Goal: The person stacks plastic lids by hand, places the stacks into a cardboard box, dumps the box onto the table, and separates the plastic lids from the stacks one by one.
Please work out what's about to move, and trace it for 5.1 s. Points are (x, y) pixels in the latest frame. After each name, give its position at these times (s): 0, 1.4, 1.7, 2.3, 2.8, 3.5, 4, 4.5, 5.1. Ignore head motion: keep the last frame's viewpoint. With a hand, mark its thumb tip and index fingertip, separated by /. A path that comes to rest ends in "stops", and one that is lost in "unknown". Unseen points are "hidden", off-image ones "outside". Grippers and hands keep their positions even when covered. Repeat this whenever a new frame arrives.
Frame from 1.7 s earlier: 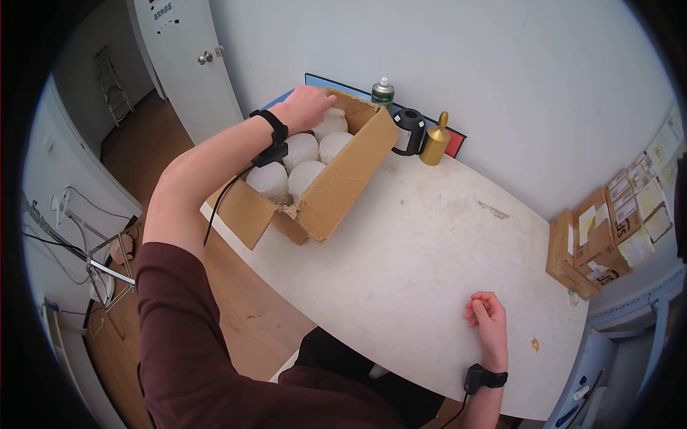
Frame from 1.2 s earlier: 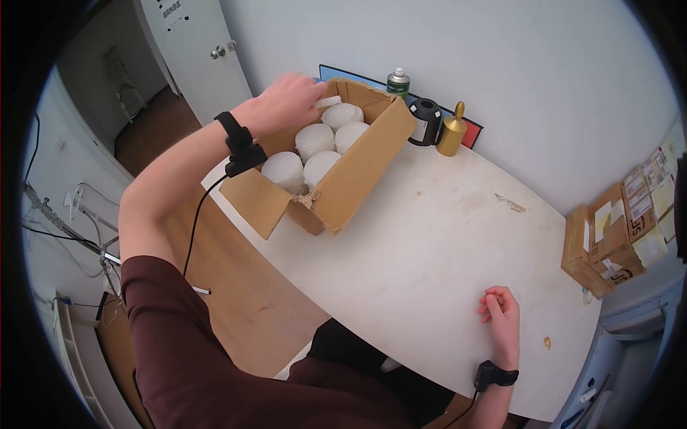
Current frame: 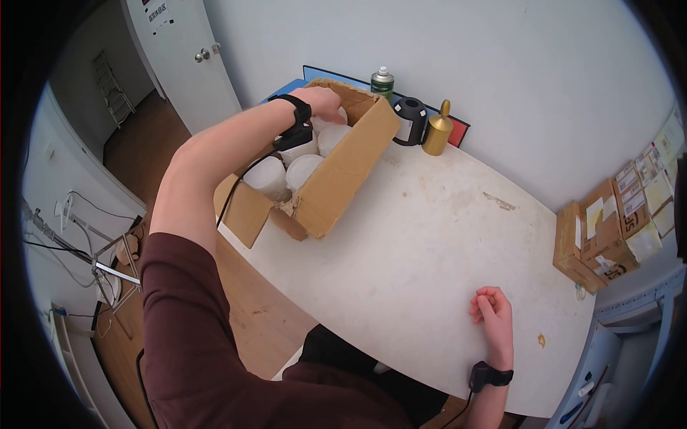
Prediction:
left hand: (340, 122)/(331, 112) (284, 154)/(312, 125) (283, 150)/(305, 124) (335, 124)/(325, 106) (326, 119)/(341, 111) (283, 157)/(289, 139) (284, 168)/(291, 143) (284, 168)/(292, 140) (302, 142)/(306, 116)

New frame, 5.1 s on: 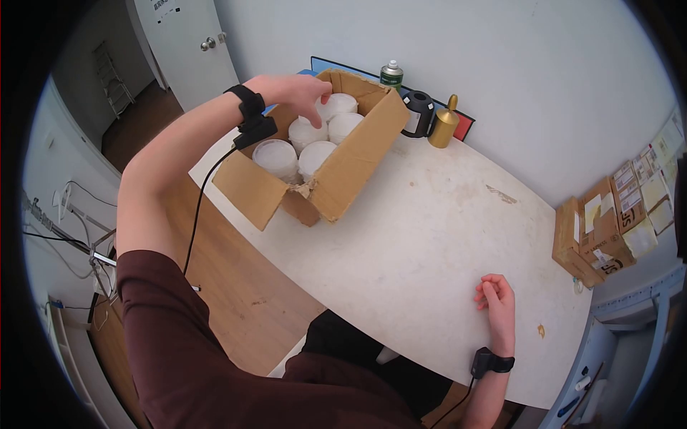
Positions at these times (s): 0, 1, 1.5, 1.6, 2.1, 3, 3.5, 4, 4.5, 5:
open cardboard box: (323, 151) (323, 151) (323, 151) (323, 151) (323, 151) (321, 157) (339, 219) (350, 221) (406, 254) (476, 229)
stack of plastic lids: (339, 106) (339, 106) (339, 106) (339, 106) (339, 106) (337, 112) (328, 154) (332, 163) hidden hidden
stack of plastic lids: (308, 133) (308, 133) (308, 133) (308, 133) (308, 133) (311, 138) (316, 201) (326, 210) hidden hidden
stack of plastic lids: (343, 127) (343, 127) (343, 127) (343, 127) (343, 127) (353, 132) (361, 177) (369, 190) hidden hidden
stack of plastic lids: (275, 160) (275, 160) (275, 160) (275, 160) (275, 160) (287, 165) (313, 246) (328, 259) hidden hidden
stack of plastic lids: (315, 158) (315, 158) (315, 158) (315, 158) (315, 158) (333, 165) (363, 225) (372, 239) hidden hidden
left hand: (316, 128)/(320, 103) (337, 135)/(339, 118) (273, 171)/(268, 159) (278, 159)/(273, 148) (328, 110)/(349, 108) (261, 148)/(266, 142) (280, 233)/(287, 188) (258, 162)/(261, 134) (368, 114)/(378, 126) (435, 148)/(431, 155)
right hand: (486, 283)/(481, 281) (486, 282)/(482, 281) (486, 283)/(482, 280) (486, 283)/(482, 280) (486, 282)/(482, 280) (455, 298)/(466, 274) (346, 306)/(379, 250) (386, 312)/(408, 303) (466, 340)/(471, 319) (530, 301)/(509, 291)

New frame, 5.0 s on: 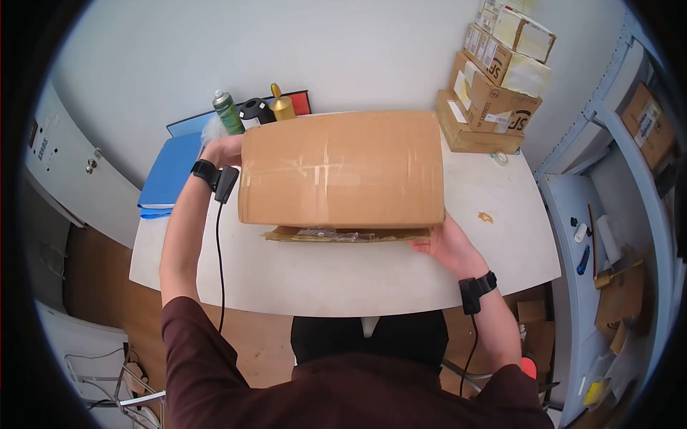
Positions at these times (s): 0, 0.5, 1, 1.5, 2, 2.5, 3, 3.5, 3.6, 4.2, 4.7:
open cardboard box: (343, 175) (369, 156) (377, 128) (324, 117) (208, 202) (208, 193) (204, 176) (201, 181) stops
left hand: (270, 137)/(278, 144) (297, 134)/(311, 138) (283, 91)/(295, 94) (191, 102)/(205, 102) (104, 176)/(123, 166) (183, 254)/(177, 227) (166, 227)/(164, 208) (308, 151)/(302, 132) (314, 150)/(306, 132) (331, 167)/(325, 144) (342, 184)/(338, 157)
right hand: (435, 201)/(411, 205) (443, 178)/(428, 193) (470, 132)/(454, 145) (452, 83)/(429, 80) (229, 206)/(232, 189) (222, 238)/(219, 227) (347, 210)/(345, 184) (393, 147)/(388, 133) (389, 147)/(382, 133) (390, 203)/(386, 185) (398, 186)/(402, 164)

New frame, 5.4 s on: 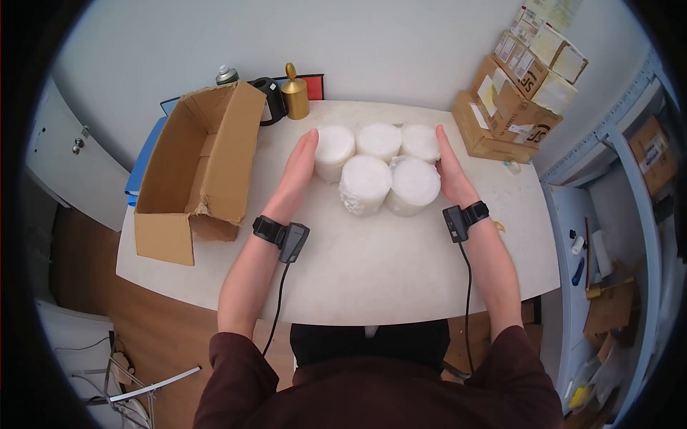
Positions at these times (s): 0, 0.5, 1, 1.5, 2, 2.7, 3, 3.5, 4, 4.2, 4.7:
stack of plastic lids: (334, 151) (320, 154) (304, 153) (278, 147) (278, 144) (278, 116) stops
stack of plastic lids: (378, 142) (366, 142) (351, 140) (322, 134) (322, 133) (311, 125) (313, 134) stops
stack of plastic lids: (365, 184) (357, 186) (336, 187) (301, 181) (297, 174) (272, 149) stops
stack of plastic lids: (421, 144) (406, 146) (391, 145) (354, 156) (356, 153) (317, 167) (317, 167) (338, 190) (376, 225) (381, 208) (369, 167)
stack of plastic lids: (413, 187) (403, 192) (385, 192) (340, 207) (336, 200) (277, 192) stops
left hand: (311, 131)/(319, 135) (305, 141)/(306, 146) (356, 237)/(301, 195) unknown
right hand: (440, 126)/(414, 135) (430, 130)/(396, 137) (414, 131)/(388, 137) (385, 142)/(370, 148) (360, 101)/(342, 118) (344, 127)/(329, 132) (314, 185)/(343, 142) (333, 224)/(356, 175) (364, 257)/(385, 212) (371, 237)/(391, 194) (402, 165)/(407, 127)

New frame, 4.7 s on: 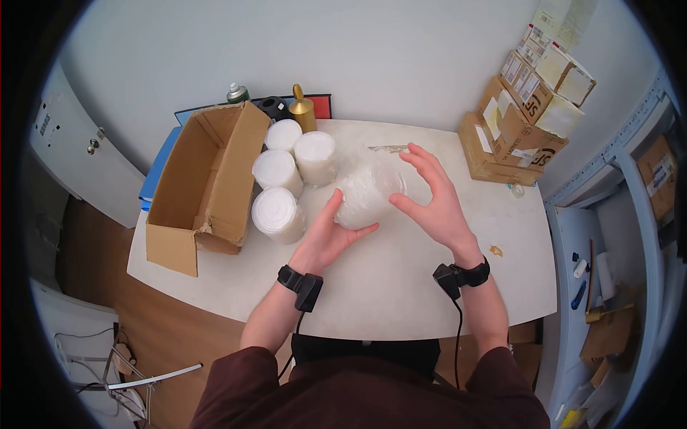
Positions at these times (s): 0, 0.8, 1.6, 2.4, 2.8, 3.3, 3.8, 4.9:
right hand: (393, 197)/(402, 158) (387, 204)/(388, 198) (393, 210)/(392, 204) (394, 211)/(394, 205) (389, 208)/(391, 203) (400, 194)/(402, 189) (395, 198)/(391, 197) (383, 197)/(384, 193)

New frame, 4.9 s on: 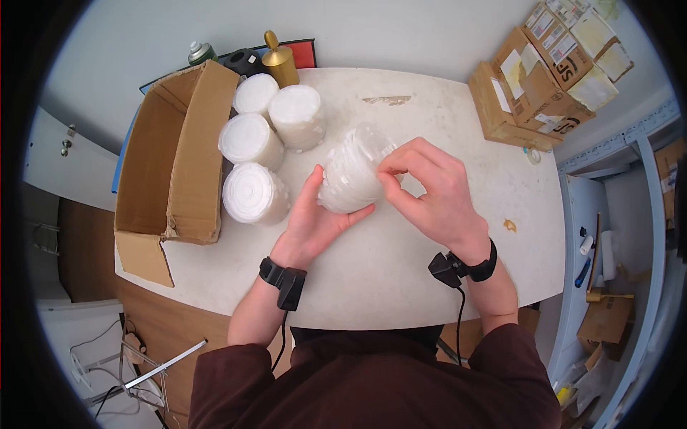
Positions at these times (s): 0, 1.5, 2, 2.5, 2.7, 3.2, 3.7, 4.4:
stack of plastic lids: (354, 171) (371, 183) (364, 187) (371, 189) (371, 188) (365, 188) (373, 191) (370, 200)
clear plastic lid: (376, 145) (387, 166) (367, 176) (437, 127) (428, 139) (427, 147) stops
clear plastic lid: hidden hidden hidden hidden hidden (365, 176) (425, 139) (429, 145)
left hand: (317, 162)/(354, 157) (345, 172)/(364, 168) (367, 205)/(342, 154) (367, 205)/(347, 156) (368, 203)/(346, 157) (367, 202)/(348, 160) (347, 195)/(348, 162) (355, 193)/(352, 169)
right hand: (388, 176)/(389, 172) (393, 186)/(397, 172) (382, 183)/(390, 176) (448, 117)/(448, 111) (444, 126)/(440, 127) (381, 210)/(383, 190) (435, 126)/(436, 121) (374, 183)/(362, 165)

